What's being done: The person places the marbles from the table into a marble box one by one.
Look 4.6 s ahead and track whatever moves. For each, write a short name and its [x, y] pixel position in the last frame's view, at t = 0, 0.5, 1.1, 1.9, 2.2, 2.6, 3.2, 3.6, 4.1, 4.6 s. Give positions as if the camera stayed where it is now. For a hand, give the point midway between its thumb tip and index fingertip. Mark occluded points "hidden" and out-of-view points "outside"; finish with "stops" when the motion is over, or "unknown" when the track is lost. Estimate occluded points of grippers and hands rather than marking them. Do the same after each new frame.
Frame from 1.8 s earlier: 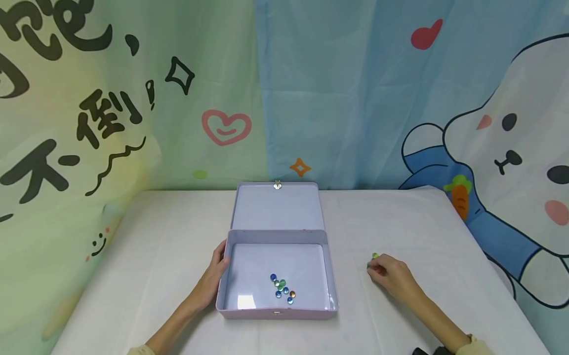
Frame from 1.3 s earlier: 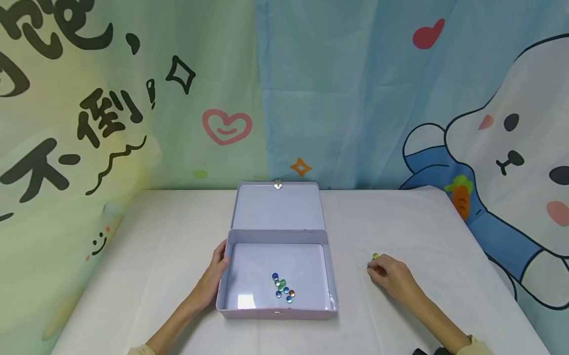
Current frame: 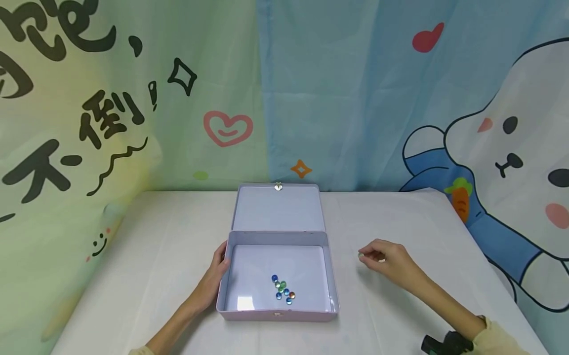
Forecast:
clear glass marble: [359, 253] [332, 248] [270, 246] [278, 264] [281, 271] [285, 280] stops
right hand: [365, 256] [339, 249] [281, 251] [259, 269] [259, 269] [260, 263] [281, 253] [321, 243] [374, 239] [379, 246]

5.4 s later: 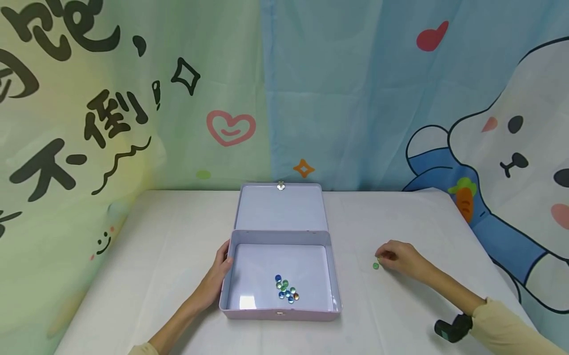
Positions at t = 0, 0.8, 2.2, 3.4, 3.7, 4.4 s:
right hand: [382, 256] [380, 249] [306, 247] [263, 265] stops

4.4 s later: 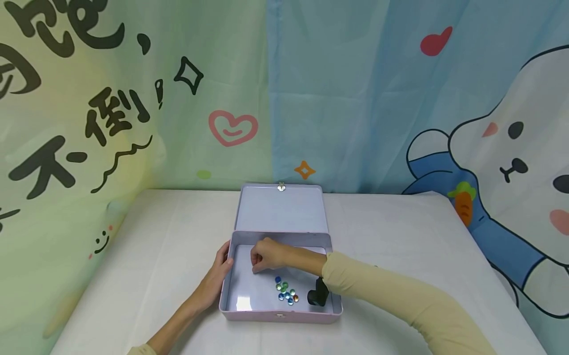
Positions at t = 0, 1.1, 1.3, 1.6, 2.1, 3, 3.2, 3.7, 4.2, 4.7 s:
green glass marble: [376, 268] [376, 268] [376, 268] [376, 268] [377, 270] [371, 264] [364, 259] [344, 253] [294, 247] [267, 258]
right hand: [262, 267] [353, 247] [370, 254] [374, 264] [380, 269] [376, 263] [369, 258] [350, 254] [302, 248] [275, 257]

